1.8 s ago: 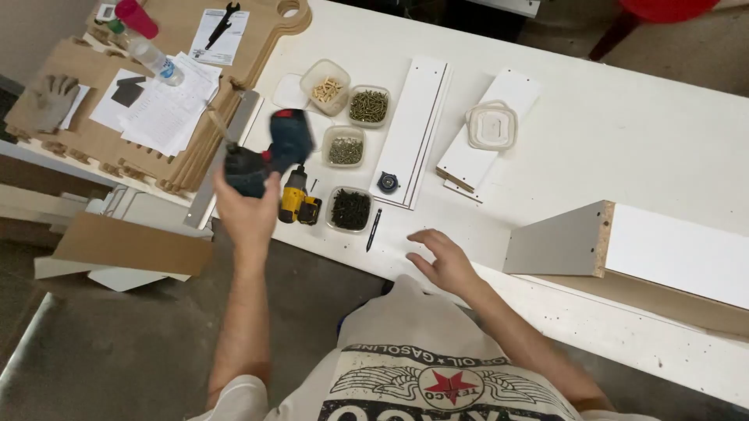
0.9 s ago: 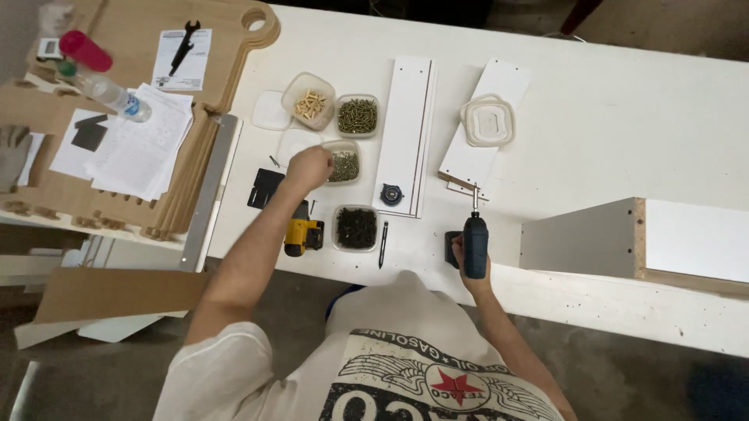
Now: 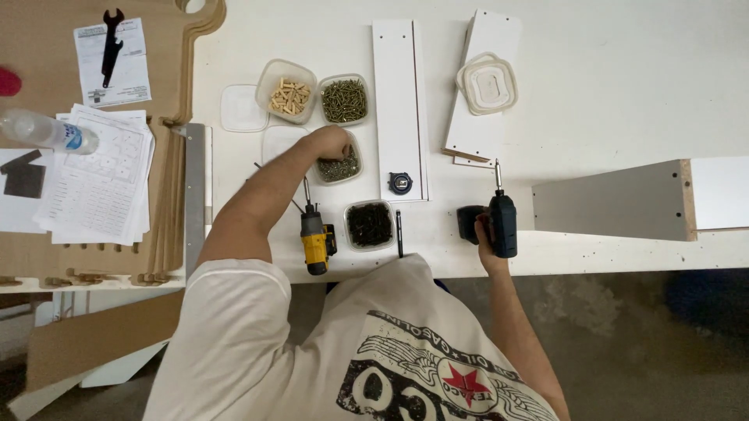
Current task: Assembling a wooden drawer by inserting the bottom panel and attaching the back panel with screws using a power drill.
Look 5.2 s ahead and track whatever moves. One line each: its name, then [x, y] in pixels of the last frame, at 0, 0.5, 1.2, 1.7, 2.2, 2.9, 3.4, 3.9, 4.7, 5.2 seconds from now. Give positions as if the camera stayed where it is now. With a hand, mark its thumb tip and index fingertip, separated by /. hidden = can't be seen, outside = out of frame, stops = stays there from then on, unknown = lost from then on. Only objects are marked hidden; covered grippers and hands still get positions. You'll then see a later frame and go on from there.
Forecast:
blue cordless drill: [499, 225] [498, 223] [499, 222] [498, 218] [529, 265] [635, 309] [644, 299] [665, 316] [744, 332] outside
small metal screw: hidden hidden hidden hidden [504, 176] [699, 260] outside [646, 218] [747, 231] outside
left hand: [341, 160]/[346, 157] [339, 154]/[341, 151] [342, 139]/[341, 139] [387, 126]/[394, 122] [502, 164]/[501, 166] [711, 251]/[697, 249] [740, 232]/[734, 222] [493, 189]/[490, 187] [512, 197]/[501, 183] outside
right hand: [476, 220]/[477, 216] [477, 219]/[481, 209] [476, 220]/[479, 209] [476, 219]/[479, 215] [509, 250]/[509, 249] [619, 298]/[620, 280] [618, 296]/[625, 282] [665, 304]/[654, 283] outside/[725, 303] [745, 306]/outside

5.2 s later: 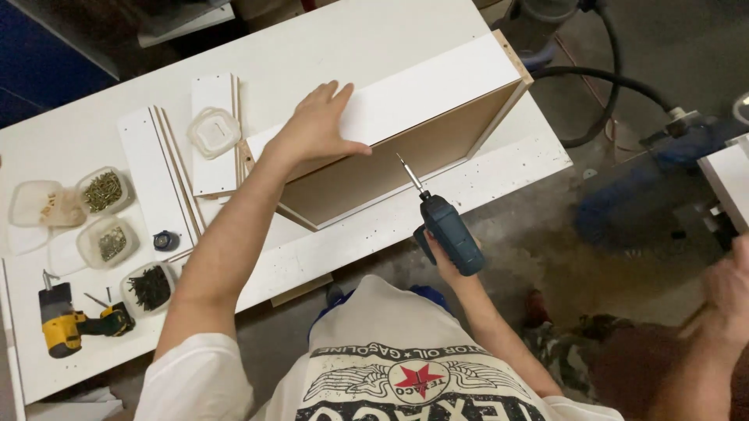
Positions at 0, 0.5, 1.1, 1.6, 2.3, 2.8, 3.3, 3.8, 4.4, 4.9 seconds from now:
blue cordless drill: [448, 233] [438, 224] [433, 220] [431, 223] [432, 218] [432, 220] [436, 221] [437, 217] [434, 214] [433, 213]
left hand: [369, 151]/[345, 88] [377, 148]/[367, 81] [380, 147]/[367, 78] [379, 146]/[377, 82] [381, 144]/[378, 89] [384, 142]/[382, 87] [386, 141]/[384, 86] [384, 143]/[379, 88] stops
right hand: [426, 234]/[434, 224] [421, 225]/[428, 220] [415, 218]/[425, 213] [413, 221]/[426, 208] [413, 219]/[425, 208] [417, 221]/[423, 210] [418, 220]/[423, 214] [418, 219]/[420, 213] [417, 218]/[419, 209] [413, 215]/[421, 203]

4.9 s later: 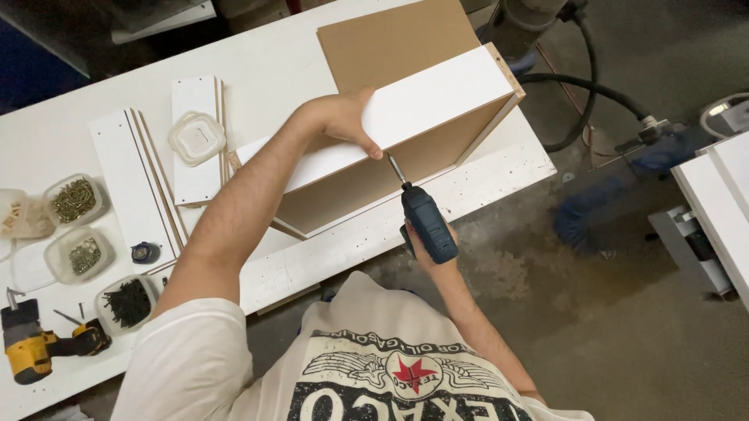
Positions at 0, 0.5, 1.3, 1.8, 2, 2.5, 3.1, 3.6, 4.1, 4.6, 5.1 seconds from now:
blue cordless drill: [427, 223] [431, 256] [408, 279] [416, 279] [417, 278] [416, 276] [384, 255] [378, 254] [372, 255] [372, 255] [373, 248]
small metal screw: hidden hidden hidden [297, 246] [299, 250] [320, 226] [338, 179] [334, 178] [331, 178] [330, 180] hidden
left hand: [379, 157]/[374, 101] [305, 121]/[279, 73] [238, 224]/[237, 223] [289, 249]/[286, 237] [297, 255]/[296, 245] [320, 232]/[321, 207] [321, 184]/[300, 118] [319, 179]/[297, 128] stops
right hand: [407, 226]/[415, 214] [431, 243]/[431, 255] [403, 268]/[404, 275] [406, 262]/[408, 265] [406, 262]/[409, 263] [400, 258]/[404, 253] [369, 256]/[375, 247] [361, 256]/[367, 243] [354, 257]/[360, 246] [354, 252]/[360, 249] [356, 246]/[362, 242]

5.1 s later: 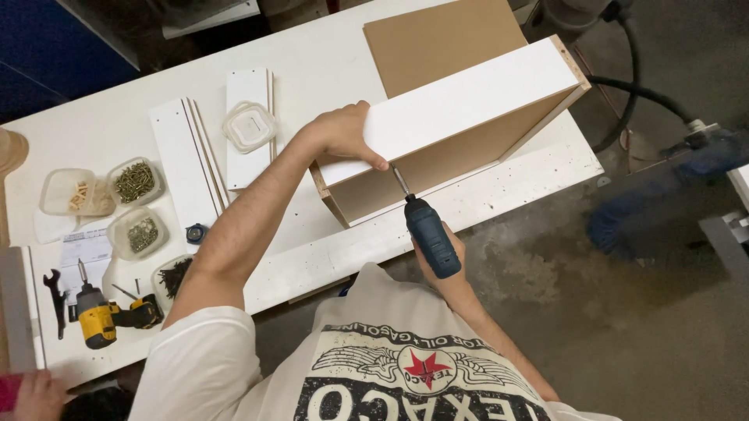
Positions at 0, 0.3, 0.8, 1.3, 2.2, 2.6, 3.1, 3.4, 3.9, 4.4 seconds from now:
blue cordless drill: [431, 236] [444, 266] [465, 277] [467, 285] [524, 267] [536, 207] [532, 194] stops
small metal screw: [296, 214] [296, 214] [293, 197] [288, 171] [482, 190] [496, 128] [496, 118] [497, 120] [496, 122] hidden
left hand: [387, 168]/[366, 116] [363, 142]/[349, 87] [299, 213]/[293, 208] [286, 167]/[283, 164] [484, 188]/[484, 184] [506, 107]/[483, 60] [511, 115]/[489, 71] stops
right hand: [413, 234]/[420, 229] [425, 248]/[429, 240] [432, 285]/[436, 270] [439, 284]/[450, 270] [498, 254]/[503, 243] [515, 209]/[531, 195] [514, 194]/[526, 184] [516, 194]/[528, 183] [514, 195]/[519, 197] [512, 197]/[520, 191]

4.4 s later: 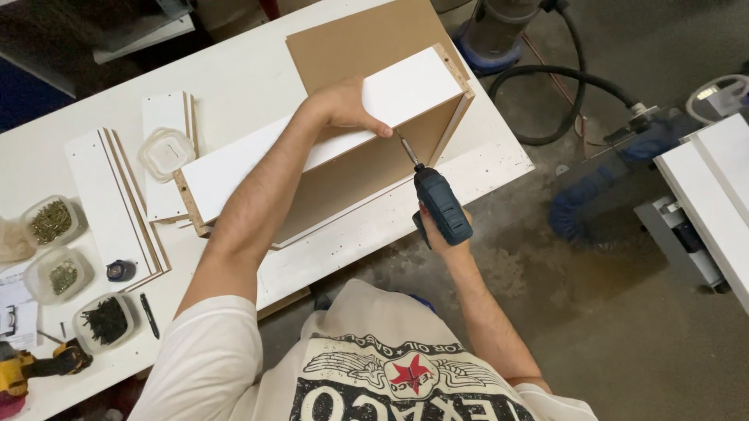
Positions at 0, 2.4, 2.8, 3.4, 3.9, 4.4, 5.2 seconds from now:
blue cordless drill: [441, 207] [293, 288] [214, 308] [147, 319] [132, 322] [138, 318] [138, 318]
white wooden drawer: [329, 150] [329, 150] [329, 150] [329, 150] [329, 150] [349, 157] [356, 153]
left hand: [389, 137]/[373, 89] [320, 383]/[319, 359] [186, 312]/[168, 308] [130, 312]/[117, 301] [103, 296]/[55, 308] [225, 221]/[197, 210] [221, 220]/[198, 204]
right hand: [422, 209]/[430, 201] [219, 374]/[203, 351] [201, 340]/[182, 321] [180, 297]/[168, 275] [387, 164]/[398, 129] [481, 95]/[478, 86] [481, 91]/[473, 83]

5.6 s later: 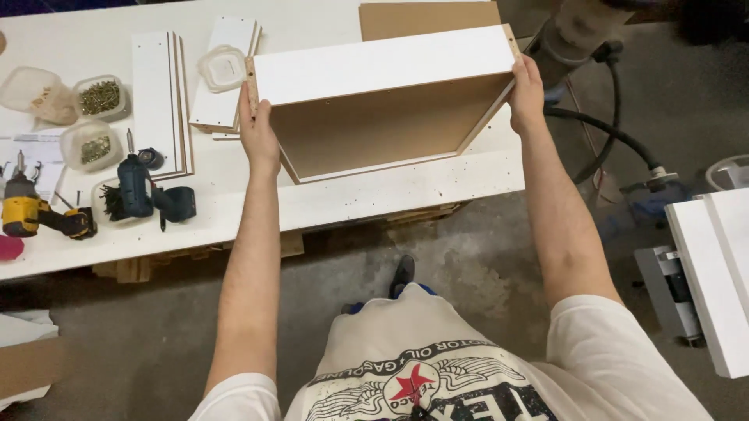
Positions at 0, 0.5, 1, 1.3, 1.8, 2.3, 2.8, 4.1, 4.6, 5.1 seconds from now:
white wooden drawer: [382, 99] [386, 98] [391, 94] [392, 102] [406, 189] [401, 185] [398, 130] outside outside outside
left hand: [261, 102]/[245, 84] [257, 99]/[246, 85] [266, 93]/[255, 80] [268, 107]/[256, 95] [285, 242]/[278, 236] [282, 231]/[274, 232] [267, 126]/[257, 131] [371, 73]/[341, 37] outside [378, 4]/outside
right hand: [519, 61]/[513, 54] [519, 56]/[513, 61] [522, 55]/[510, 55] [528, 71]/[516, 63] [541, 166]/[534, 167] [536, 159]/[540, 156] [504, 67]/[520, 87] outside outside [476, 1]/[461, 9]

